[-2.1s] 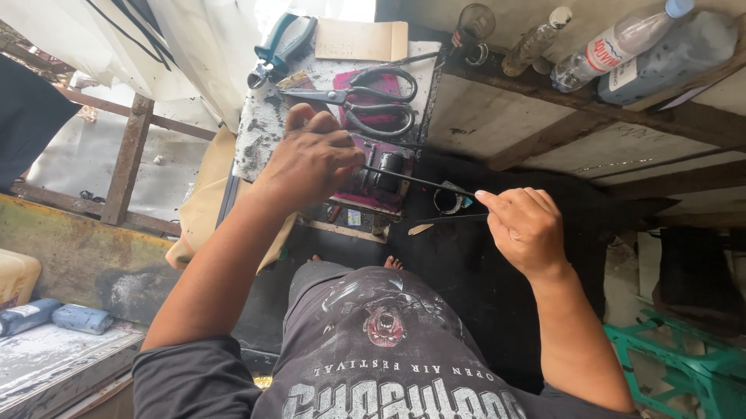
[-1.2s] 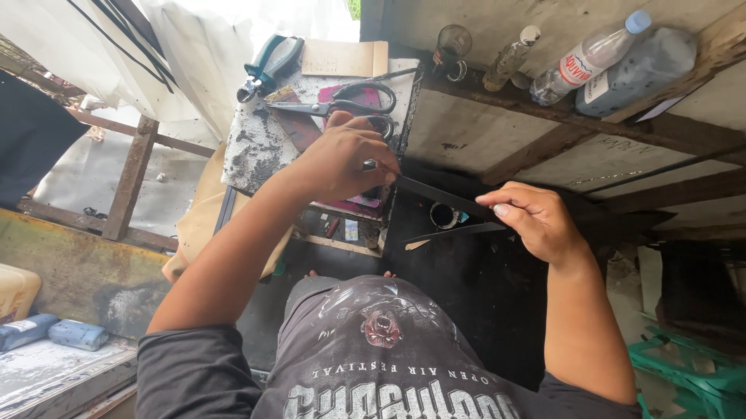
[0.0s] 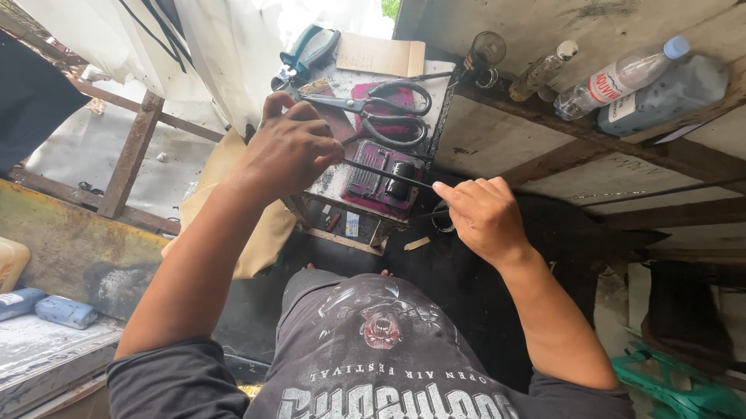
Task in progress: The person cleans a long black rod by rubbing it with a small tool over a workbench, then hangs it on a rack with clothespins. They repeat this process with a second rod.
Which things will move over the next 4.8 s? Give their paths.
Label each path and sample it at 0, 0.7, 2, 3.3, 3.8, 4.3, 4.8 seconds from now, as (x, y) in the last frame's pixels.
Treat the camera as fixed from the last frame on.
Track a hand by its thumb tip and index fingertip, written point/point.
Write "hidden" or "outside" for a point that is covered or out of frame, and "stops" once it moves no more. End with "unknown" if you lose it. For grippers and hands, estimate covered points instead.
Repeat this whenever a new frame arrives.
long black strip: (402, 178) (437, 192) (492, 210) (463, 189) (459, 186) (488, 205) (551, 245)
left hand: (337, 157)/(332, 162) (373, 177)/(373, 179) (425, 195)/(428, 194) (396, 171)/(397, 173) (398, 176)/(398, 176) (434, 187)/(439, 182) (553, 198)/(547, 198)
right hand: (452, 197)/(437, 191) (492, 213)/(475, 207) (558, 236)/(539, 228) (513, 206)/(500, 197) (513, 203)/(500, 195) (549, 237)/(540, 225) (549, 260)/(542, 251)

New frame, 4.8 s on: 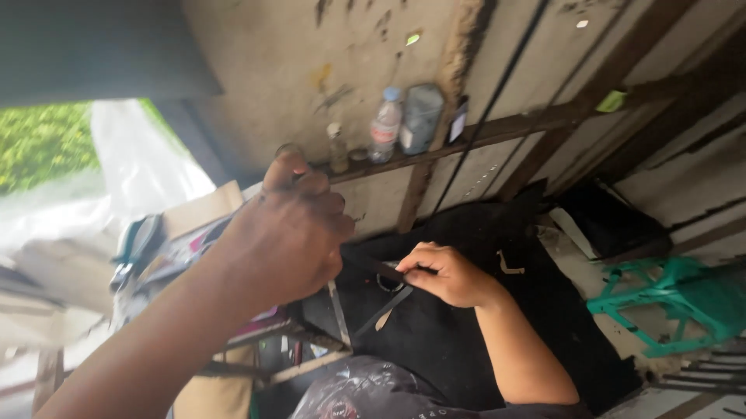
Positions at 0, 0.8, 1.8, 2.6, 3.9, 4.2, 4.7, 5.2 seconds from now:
long black strip: (379, 269) (479, 279) (596, 249) (723, 265) outside outside outside outside
left hand: (326, 246)/(325, 249) (464, 235)/(440, 248) (494, 278)/(479, 286) (433, 318)/(433, 314) outside outside unknown
right hand: (407, 275)/(398, 272) (473, 251)/(478, 261) (662, 183)/(663, 175) outside outside outside outside unknown

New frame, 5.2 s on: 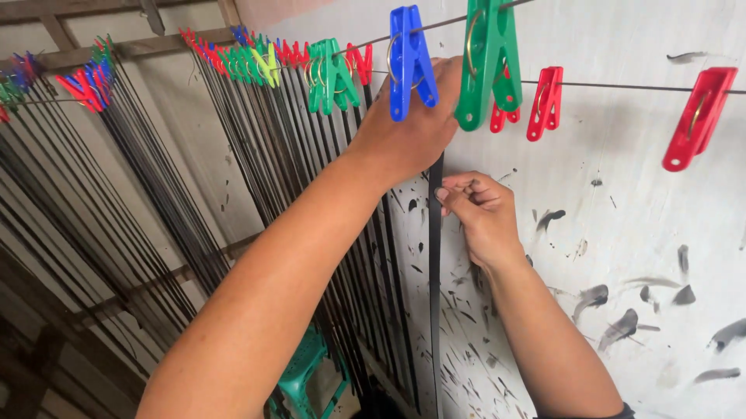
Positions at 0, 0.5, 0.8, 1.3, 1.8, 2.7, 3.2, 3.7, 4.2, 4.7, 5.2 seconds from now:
long black strip: (435, 285) (432, 280) (437, 271) (449, 264) (451, 255) (430, 252) (426, 250) (413, 248) (401, 246) (401, 242) (405, 247)
green clothespin: (458, 87) (451, 68) (447, 57) (441, 72) (437, 74) (428, 76) hidden hidden hidden (381, 90) (370, 75)
left hand: (441, 105)/(466, 69) (465, 85)/(481, 46) (453, 65)/(473, 28) (439, 61)/(451, 47) (431, 64)/(440, 52) (420, 50)/(418, 44) (388, 74)/(372, 87) (342, 41)/(362, 54) (354, 53)/(350, 64) (359, 38)/(360, 63) (330, 114)/(336, 86)
right hand: (441, 191)/(444, 185) (441, 183)/(444, 176) (443, 182)/(444, 167) (450, 171)/(453, 160) (443, 161)/(440, 150) (435, 151)/(424, 140) (430, 194)/(410, 180) (421, 212)/(400, 204) (418, 212)/(392, 216) stops

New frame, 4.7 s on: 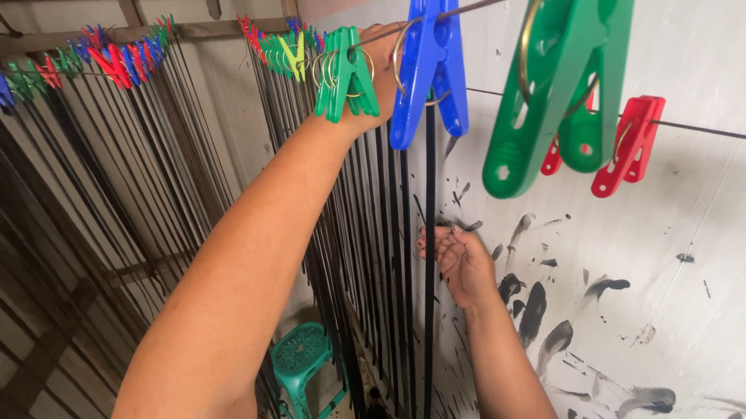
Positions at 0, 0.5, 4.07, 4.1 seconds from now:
green clothespin: (432, 93) (423, 74) hidden hidden
left hand: (417, 31)/(413, 60) (372, 113)/(383, 83) unknown
right hand: (456, 228)/(427, 231) (457, 231)/(427, 235) outside outside

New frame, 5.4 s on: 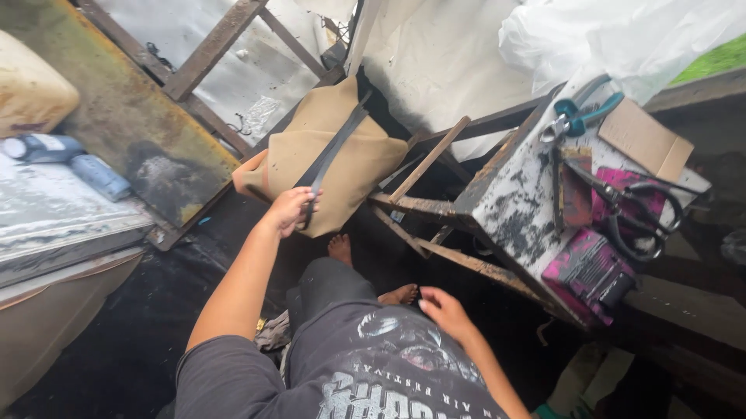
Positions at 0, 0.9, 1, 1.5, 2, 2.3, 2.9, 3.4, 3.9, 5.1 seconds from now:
long black strip: (323, 169) (473, 321) (483, 314) (557, 311) (552, 277) (569, 273) (604, 265) (658, 298) (640, 306) (716, 362)
left hand: (312, 196)/(316, 191) (426, 263)/(437, 249) (434, 256)/(443, 238) (471, 216)/(475, 198) (475, 183)/(469, 181) (473, 151)/(473, 137) (462, 128)/(462, 136) (486, 146)/(473, 148) outside (705, 356)/(731, 353)
right hand: (420, 305)/(420, 291) (544, 405)/(529, 383) (565, 418)/(556, 390) outside/(666, 415) outside/(668, 398) outside/(681, 405) outside outside (745, 416)/outside (731, 394)/outside

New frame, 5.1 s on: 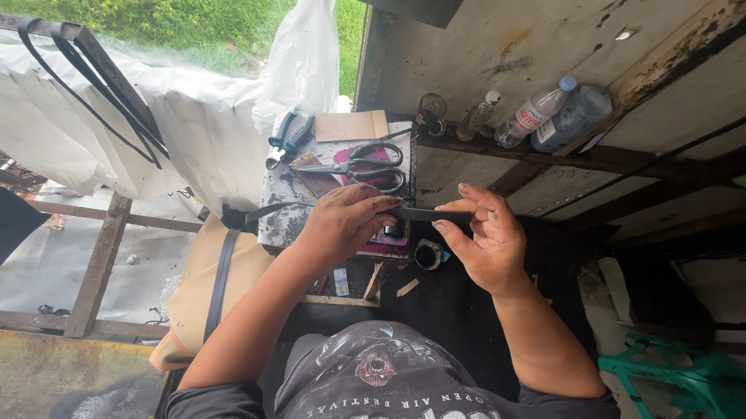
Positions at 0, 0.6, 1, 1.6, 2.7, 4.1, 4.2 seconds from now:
long black strip: (402, 213) (401, 213) (370, 206) (370, 214) (382, 221) (382, 181) (392, 185)
left hand: (392, 215)/(395, 202) (384, 212)/(388, 205) (331, 206)/(331, 194) (326, 223)/(322, 208) (323, 226)/(327, 221) (328, 205)/(330, 201) (338, 206)/(340, 202)
right hand: (441, 225)/(463, 187) (432, 220)/(436, 197) (455, 213)/(461, 199) (459, 220)/(475, 192) (462, 219)/(473, 206) (423, 217)/(422, 212) (414, 214)/(419, 208)

